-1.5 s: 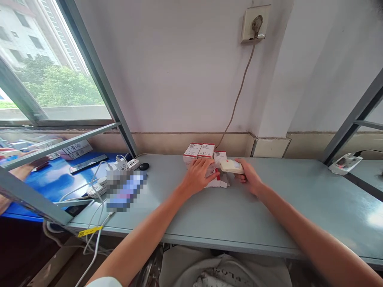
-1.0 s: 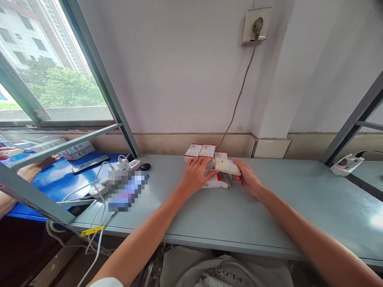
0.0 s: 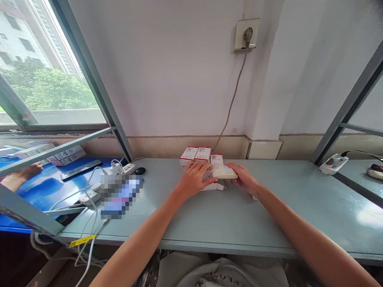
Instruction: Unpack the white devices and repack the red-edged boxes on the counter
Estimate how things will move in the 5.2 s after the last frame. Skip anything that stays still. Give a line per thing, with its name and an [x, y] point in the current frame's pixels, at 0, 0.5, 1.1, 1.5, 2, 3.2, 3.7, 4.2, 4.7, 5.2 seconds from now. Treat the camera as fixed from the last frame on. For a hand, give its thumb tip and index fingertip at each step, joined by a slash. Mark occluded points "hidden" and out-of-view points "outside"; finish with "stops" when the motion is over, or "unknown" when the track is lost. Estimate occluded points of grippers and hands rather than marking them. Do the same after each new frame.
cream-white rectangular device: [224, 172] [227, 169] [232, 164] [228, 167] [228, 172] [226, 173] [224, 174] [222, 175] stops
left hand: [217, 180]/[213, 167] [213, 174]/[214, 167] [213, 174]/[213, 168] [212, 173]/[212, 166] [214, 174]/[213, 167] [216, 178]/[214, 171] [218, 180]/[215, 171] [218, 182]/[216, 171] stops
right hand: [227, 163]/[226, 171] [229, 161]/[228, 167] [237, 158]/[237, 162] [234, 160]/[233, 165] [229, 165]/[229, 169] [227, 165]/[227, 170] [226, 166]/[226, 173] [225, 167]/[224, 172] stops

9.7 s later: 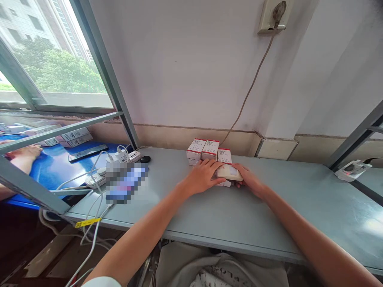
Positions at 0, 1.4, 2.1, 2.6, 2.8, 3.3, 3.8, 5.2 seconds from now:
cream-white rectangular device: [229, 172] [228, 172] [228, 171] [229, 172] [229, 172] [229, 173] [229, 172] [234, 164]
clear plastic sleeve: [215, 173] [215, 172] [215, 172] [216, 173] [216, 173] [216, 174] [216, 173] [218, 163]
left hand: [226, 180]/[224, 166] [226, 179]/[224, 165] [225, 179]/[224, 165] [226, 179]/[225, 166] [227, 179]/[225, 166] [227, 179]/[225, 166] [227, 180]/[224, 166] [223, 167]/[220, 157]
right hand: [231, 164]/[228, 171] [230, 164]/[228, 170] [231, 163]/[228, 170] [232, 163]/[228, 170] [232, 164]/[228, 170] [231, 164]/[228, 170] [232, 164]/[228, 170] [241, 158]/[238, 162]

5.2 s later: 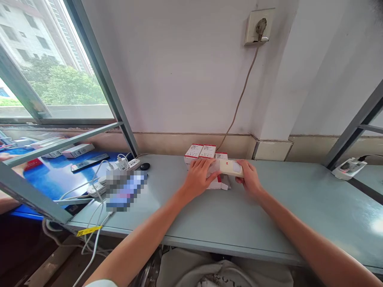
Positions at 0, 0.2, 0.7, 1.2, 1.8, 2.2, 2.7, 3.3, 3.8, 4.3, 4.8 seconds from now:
cream-white rectangular device: [230, 167] [230, 167] [228, 171] [228, 171] [227, 173] stops
clear plastic sleeve: [214, 167] [213, 168] [213, 172] [213, 172] [214, 174] stops
left hand: [219, 171]/[216, 162] [218, 170]/[216, 161] [224, 178]/[221, 164] [224, 177]/[221, 164] [223, 179]/[222, 167] [223, 180]/[221, 168] [223, 179]/[220, 167] [223, 180]/[220, 168] stops
right hand: [237, 161]/[234, 165] [236, 161]/[234, 166] [233, 162]/[232, 168] [233, 163]/[231, 168] [232, 165]/[231, 171] [231, 166]/[230, 171] stops

